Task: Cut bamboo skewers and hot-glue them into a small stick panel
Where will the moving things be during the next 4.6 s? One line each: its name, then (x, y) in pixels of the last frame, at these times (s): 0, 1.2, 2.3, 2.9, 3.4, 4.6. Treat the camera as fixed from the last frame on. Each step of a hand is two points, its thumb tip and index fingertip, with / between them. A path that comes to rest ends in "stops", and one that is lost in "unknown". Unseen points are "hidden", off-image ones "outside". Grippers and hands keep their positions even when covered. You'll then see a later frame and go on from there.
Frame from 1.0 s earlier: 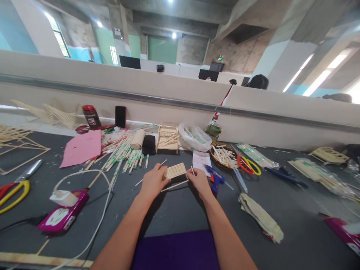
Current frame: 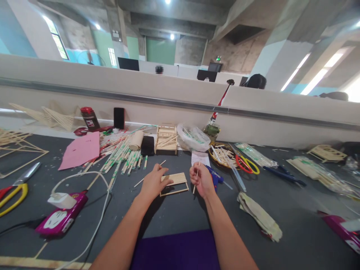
small bamboo stick panel: (175, 184) (167, 184) stops
long bamboo skewer: (196, 178) (171, 185) (163, 189) (154, 196) stops
left hand: (171, 180)/(169, 172) (178, 183)/(176, 188) (177, 185)/(174, 186) (168, 169)/(165, 173) (170, 170)/(168, 172) (168, 168)/(166, 170)
right hand: (194, 166)/(197, 169) (193, 164)/(192, 162) (193, 165)/(191, 167) (172, 176)/(171, 180) (170, 179)/(170, 182) (168, 177)/(168, 180)

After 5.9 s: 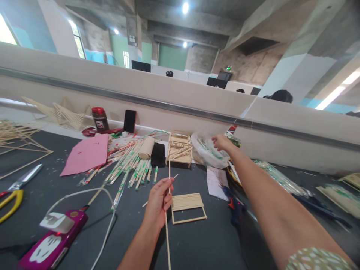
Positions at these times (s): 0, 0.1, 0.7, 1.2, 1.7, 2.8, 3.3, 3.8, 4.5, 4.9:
long bamboo skewer: (168, 206) (168, 206) (167, 208) (166, 216) (165, 204) (180, 195) (189, 186) (187, 190) (186, 212) (182, 208)
short bamboo stick: hidden hidden hidden (173, 169) (174, 175) (181, 177) stops
left hand: (173, 180)/(173, 180) (174, 180)/(174, 180) (171, 180)/(173, 180) (177, 184)/(175, 184) (146, 175)/(151, 176) (153, 175)/(164, 176) (172, 185)/(168, 176) (168, 190)/(164, 187) (166, 211)/(166, 211) (161, 201)/(163, 202)

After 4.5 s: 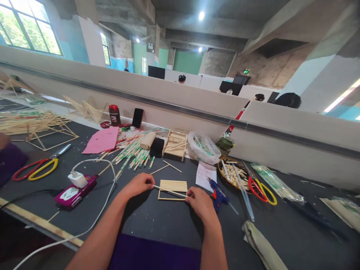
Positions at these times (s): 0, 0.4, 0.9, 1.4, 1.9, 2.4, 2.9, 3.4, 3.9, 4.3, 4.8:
right hand: (189, 199)/(188, 199) (185, 197)/(184, 199) (183, 196)/(183, 198) (185, 192)/(184, 195) (185, 191)/(184, 194) (186, 191)/(185, 192) stops

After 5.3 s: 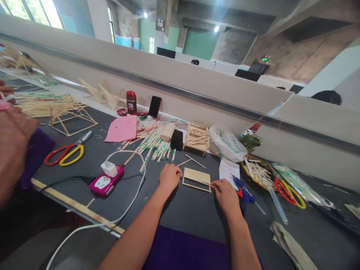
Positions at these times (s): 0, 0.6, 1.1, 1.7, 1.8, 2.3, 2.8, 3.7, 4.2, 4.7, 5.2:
long bamboo skewer: (197, 181) (197, 181) (197, 180) (197, 179) (197, 180) (197, 179) (197, 179) (197, 178) (197, 178) (197, 178) (205, 180)
left hand: (180, 174)/(182, 176) (182, 176)/(183, 176) (182, 174)/(183, 177) (183, 175)/(183, 176) (182, 175)/(183, 176) (183, 174)/(183, 176) (182, 174)/(183, 175) (181, 173)/(182, 173) (182, 173)/(183, 175) (182, 173)/(182, 174) (199, 176)/(200, 176)

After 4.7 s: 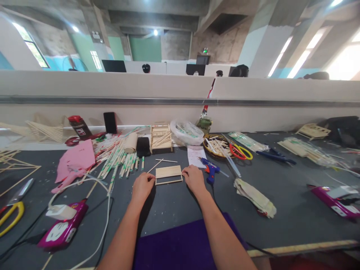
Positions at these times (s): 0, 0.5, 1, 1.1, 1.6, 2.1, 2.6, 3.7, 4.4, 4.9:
long bamboo skewer: (169, 176) (174, 175) (180, 173) (181, 173) (180, 173) (180, 173) (176, 172) (163, 168) (159, 166) (158, 163)
left hand: (153, 178)/(155, 180) (167, 174)/(168, 174) (179, 174)/(179, 174) (179, 173)/(179, 174) (180, 173)/(179, 174) (181, 173)/(181, 175) (180, 171)/(181, 172) (166, 164)/(168, 166) (162, 161)/(164, 163) (160, 158)/(163, 161)
right hand: (184, 173)/(182, 175) (184, 173)/(182, 174) (185, 172)/(183, 173) (185, 172)/(183, 174) (185, 171)/(184, 174) (185, 172)/(184, 173) (185, 170)/(181, 172) (188, 166)/(187, 162) (203, 155)/(206, 149) (222, 140)/(221, 138)

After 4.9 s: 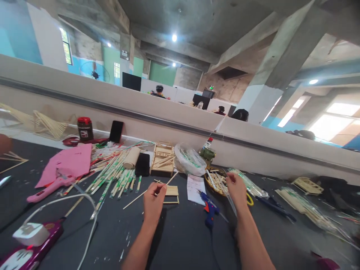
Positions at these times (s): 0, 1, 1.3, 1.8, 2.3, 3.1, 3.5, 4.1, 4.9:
long bamboo skewer: (162, 191) (163, 187) (164, 188) (168, 188) (172, 188) (171, 188) (171, 188) (168, 186) (163, 191)
dark blue cutting pliers: (276, 207) (276, 207) (276, 207) (276, 207) (276, 207) (277, 204) (276, 203) (274, 172) (181, 178)
left hand: (166, 186)/(167, 189) (167, 186)/(166, 187) (168, 187)/(167, 188) (171, 188)/(169, 188) (175, 189)/(169, 190) (174, 189)/(170, 191) (173, 189)/(170, 191) (171, 186)/(168, 187) (166, 192)/(166, 194)
right hand: (227, 178)/(226, 175) (192, 180)/(188, 177) (239, 185)/(234, 184) (261, 201)/(263, 200) (262, 196)/(262, 195) (263, 192)/(269, 195) (268, 194)/(270, 195) (264, 178)/(263, 181) (185, 197)/(185, 205)

